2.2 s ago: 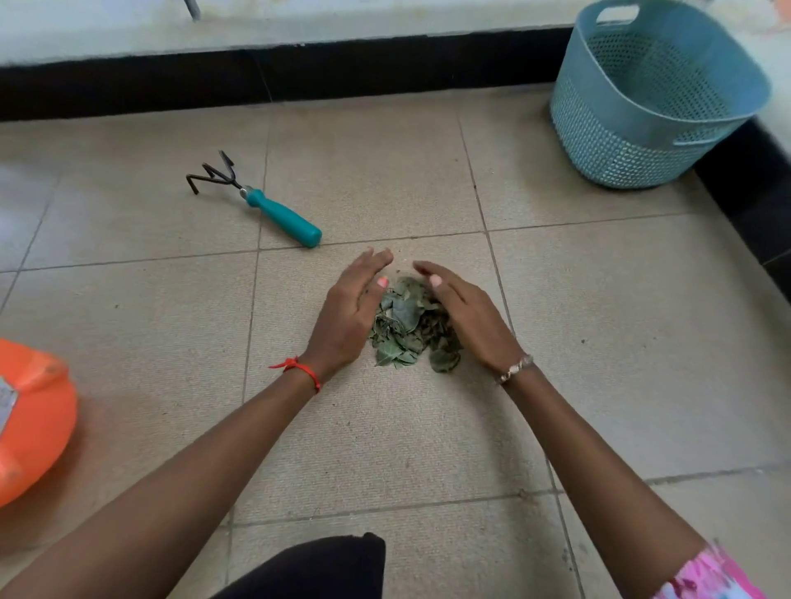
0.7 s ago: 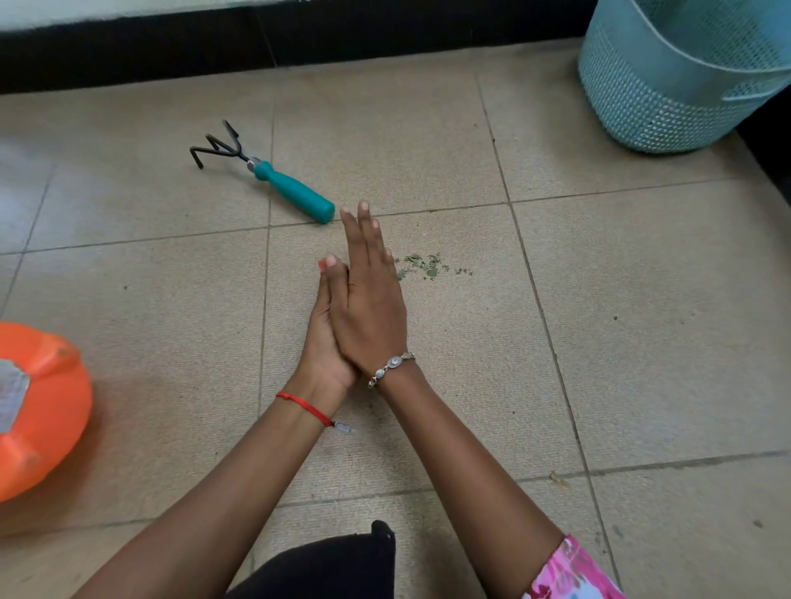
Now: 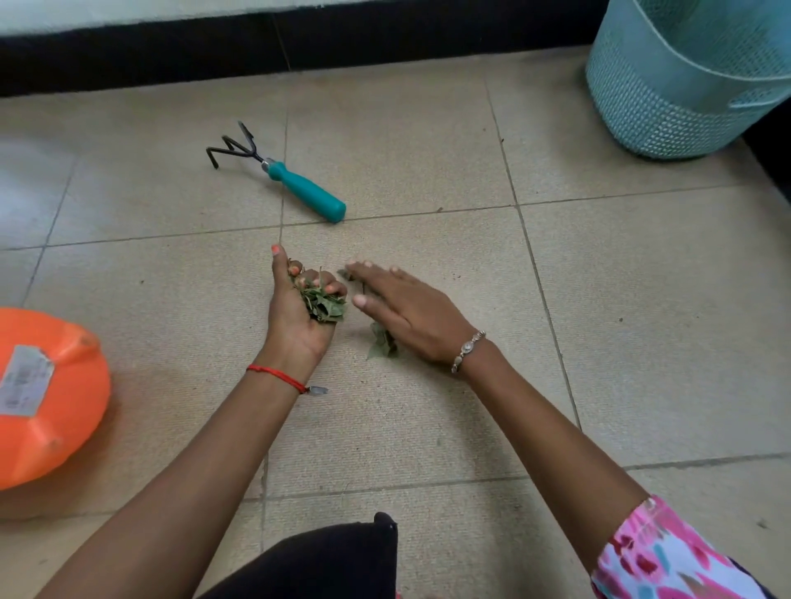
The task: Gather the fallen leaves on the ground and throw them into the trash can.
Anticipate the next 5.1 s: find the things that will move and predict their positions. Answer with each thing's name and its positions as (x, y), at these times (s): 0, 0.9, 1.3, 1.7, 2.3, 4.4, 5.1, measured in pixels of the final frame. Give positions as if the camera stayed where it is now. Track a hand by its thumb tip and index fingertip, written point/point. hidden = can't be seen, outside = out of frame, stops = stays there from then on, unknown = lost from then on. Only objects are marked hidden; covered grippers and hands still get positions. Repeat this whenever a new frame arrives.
pile of green leaves: (323, 304) (292, 324) (301, 334) (333, 341) (329, 330) (313, 338) (277, 332)
left hand: (276, 242)/(296, 270) (240, 258)/(262, 291) (254, 268)/(274, 302) (289, 273)/(310, 309) (319, 306)/(346, 295) (294, 296)/(322, 301) (258, 277)/(264, 299)
right hand: (358, 295)/(352, 258) (332, 331)/(357, 270) (394, 369)/(368, 340) (410, 309)/(404, 295) (346, 301)/(322, 267) (355, 342)/(324, 308) (321, 347)/(312, 304)

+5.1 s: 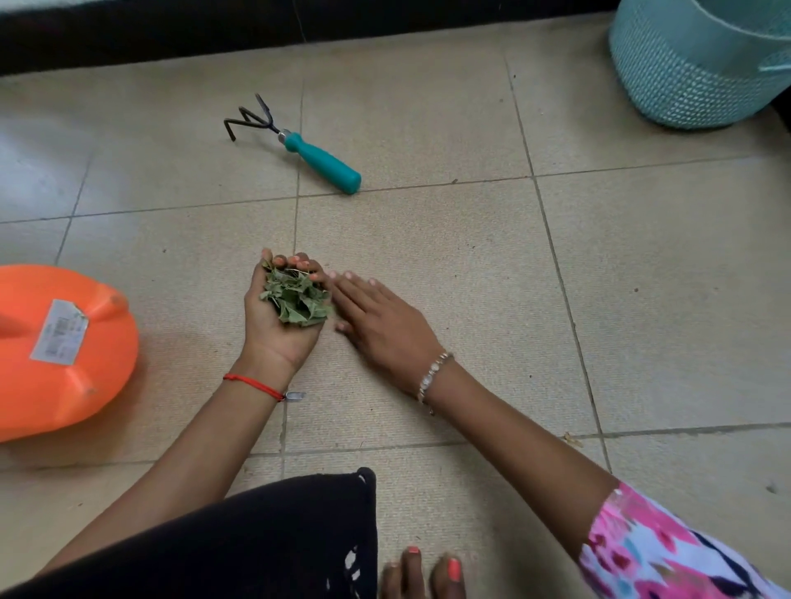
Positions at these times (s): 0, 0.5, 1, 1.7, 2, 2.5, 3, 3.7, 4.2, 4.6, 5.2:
pile of green leaves: (295, 296) (340, 288) (578, 167) hidden hidden hidden hidden hidden hidden hidden hidden
left hand: (276, 244)/(284, 261) (324, 236)/(333, 251) (544, 108)/(603, 93) unknown
right hand: (337, 313)/(328, 272) (422, 380)/(410, 378) (699, 93)/outside unknown

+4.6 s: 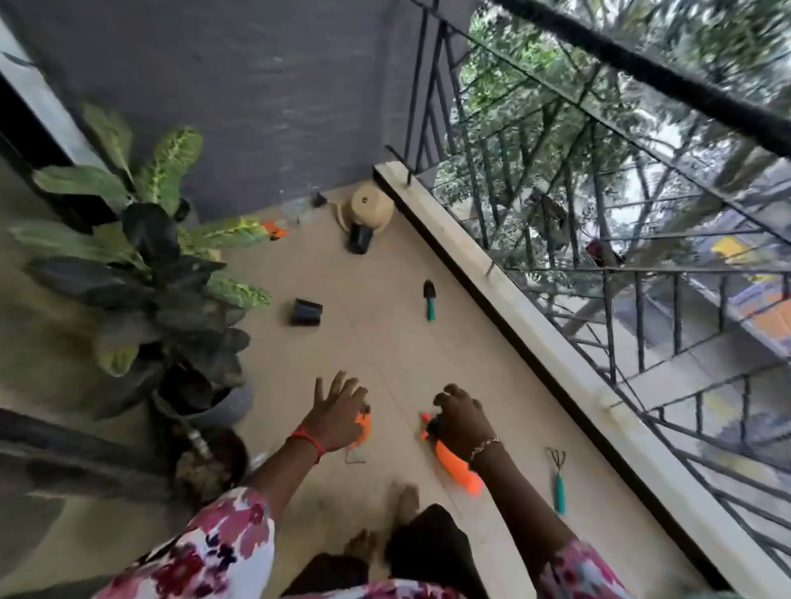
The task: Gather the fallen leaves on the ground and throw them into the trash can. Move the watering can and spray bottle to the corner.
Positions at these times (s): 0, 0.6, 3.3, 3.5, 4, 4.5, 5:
beige watering can: (370, 206) (370, 206) (370, 184) (370, 176) (372, 117) (381, 37) (414, 25)
left hand: (359, 416)/(367, 384) (360, 260)/(352, 236) (345, 205)/(346, 205) (349, 192)/(350, 188) (362, 121)/(363, 117) (373, 19)/(371, 3) (422, 14)/(422, 8)
right hand: (439, 417)/(437, 404) (397, 251)/(395, 240) (376, 207)/(377, 205) (380, 199)/(380, 197) (370, 125)/(370, 129) (385, 18)/(388, 22) (433, 4)/(439, 5)

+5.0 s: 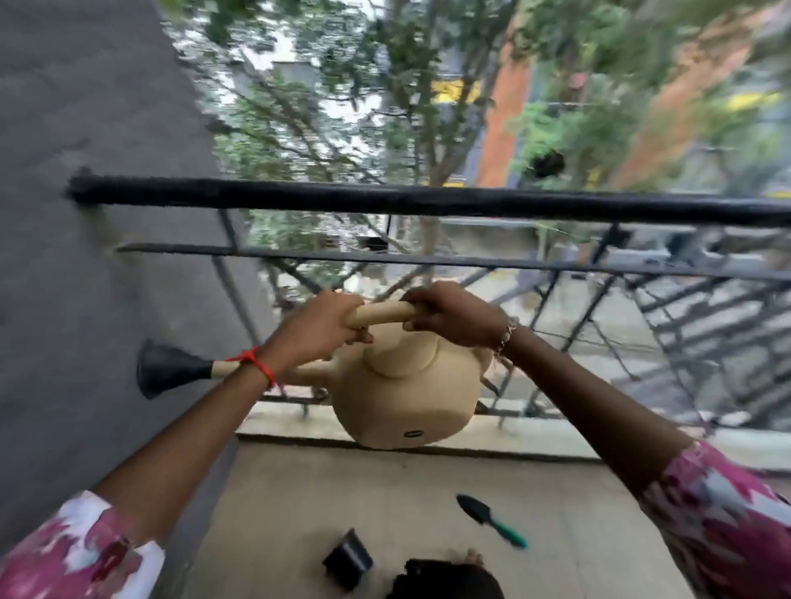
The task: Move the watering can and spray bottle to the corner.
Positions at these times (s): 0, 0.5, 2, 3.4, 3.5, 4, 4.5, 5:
beige watering can: (403, 383) (697, 494) outside outside outside outside outside outside
left hand: (374, 341)/(361, 330) outside/(777, 446) outside outside outside outside outside outside
right hand: (404, 322)/(401, 309) outside outside outside outside outside outside outside

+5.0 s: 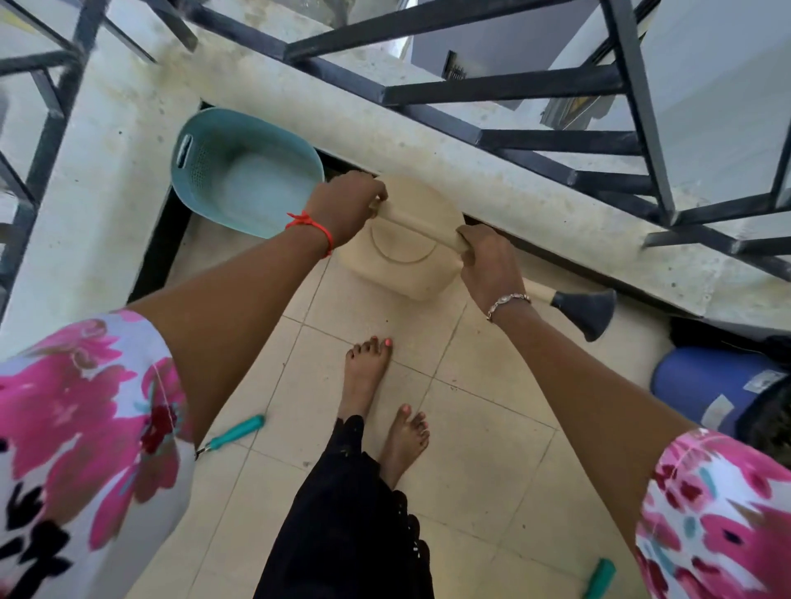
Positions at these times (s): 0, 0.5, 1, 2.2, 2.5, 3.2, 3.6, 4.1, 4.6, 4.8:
beige watering can: (405, 237) (397, 238) hidden (363, 263) stops
orange pump spray bottle: (282, 594) (282, 594) (282, 594) (282, 594) (282, 594) (300, 579) outside (218, 544) (193, 374) (174, 315)
left hand: (368, 204)/(381, 186) (330, 254)/(343, 208) outside outside outside outside outside outside (109, 446)/(95, 459) (99, 380)/(80, 392)
right hand: (476, 256)/(463, 240) (435, 257)/(434, 222) outside/(68, 583) outside outside outside outside (197, 597)/(190, 573) (143, 400)/(133, 388) (122, 325)/(112, 321)

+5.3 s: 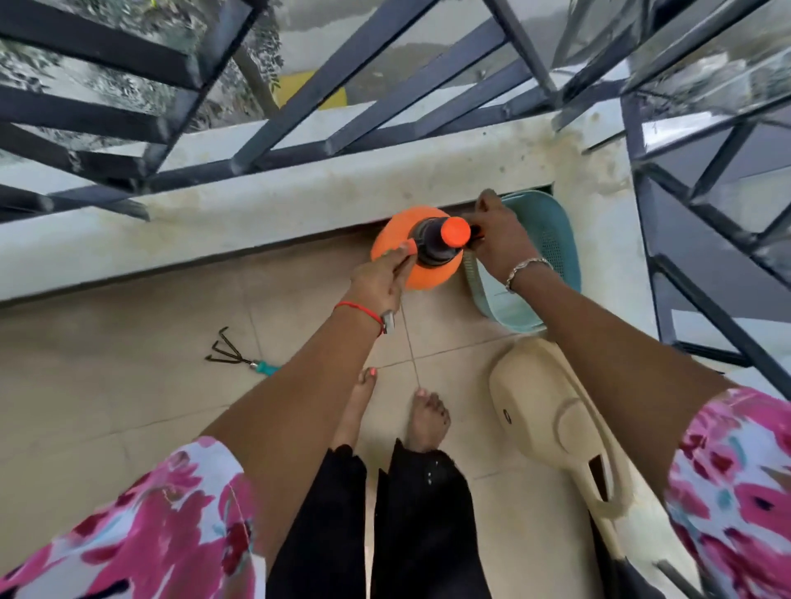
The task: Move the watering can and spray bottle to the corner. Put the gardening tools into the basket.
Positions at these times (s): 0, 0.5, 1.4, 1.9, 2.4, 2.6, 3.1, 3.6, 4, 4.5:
orange pump spray bottle: (421, 246) (428, 246) (436, 235) (436, 235) hidden hidden hidden hidden hidden hidden
left hand: (407, 247)/(413, 244) (413, 253)/(415, 254) (221, 486)/(216, 471) outside outside outside outside outside outside outside
right hand: (471, 240)/(455, 234) (476, 246)/(460, 223) (281, 455)/(231, 420) outside outside outside outside outside outside outside

